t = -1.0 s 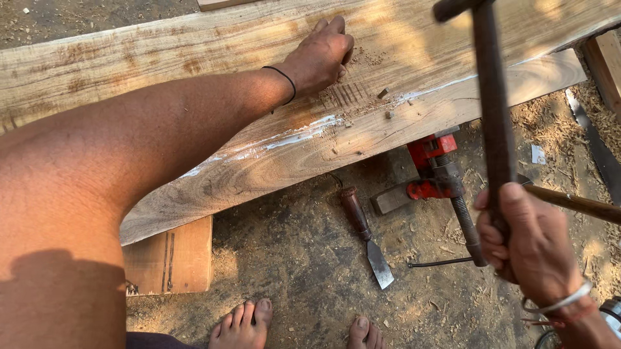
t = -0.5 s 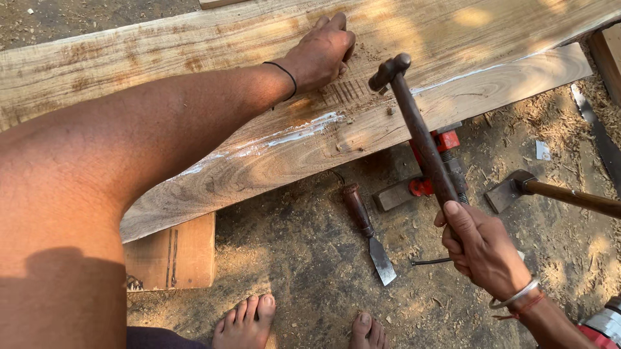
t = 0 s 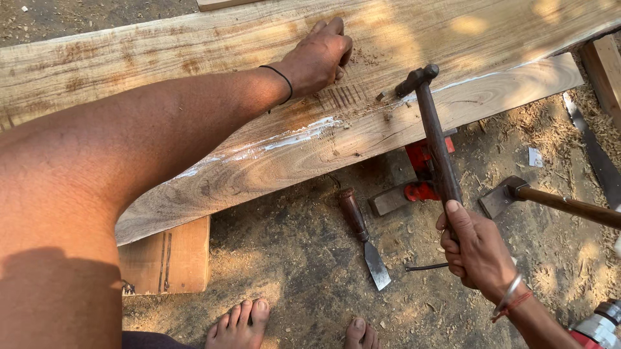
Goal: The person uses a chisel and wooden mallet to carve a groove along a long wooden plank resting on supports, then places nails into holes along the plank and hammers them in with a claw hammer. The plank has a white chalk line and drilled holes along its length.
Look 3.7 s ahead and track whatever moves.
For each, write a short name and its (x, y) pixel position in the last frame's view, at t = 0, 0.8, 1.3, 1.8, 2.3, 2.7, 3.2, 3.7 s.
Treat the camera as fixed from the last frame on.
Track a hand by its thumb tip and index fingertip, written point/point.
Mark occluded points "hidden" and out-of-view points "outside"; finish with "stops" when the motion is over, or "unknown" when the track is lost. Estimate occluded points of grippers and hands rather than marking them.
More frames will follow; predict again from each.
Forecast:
ball-peen hammer with dark wooden handle: (435, 141) (497, 91) (474, 119) (468, 122) (423, 139) (564, 156) (417, 139) (334, 293)
right hand: (455, 200)/(441, 232) (508, 213)/(475, 223) (492, 193)/(472, 231) (486, 211)/(455, 235) (451, 207)/(442, 241) (502, 219)/(467, 234) (446, 205)/(440, 240) (377, 331)/(385, 335)

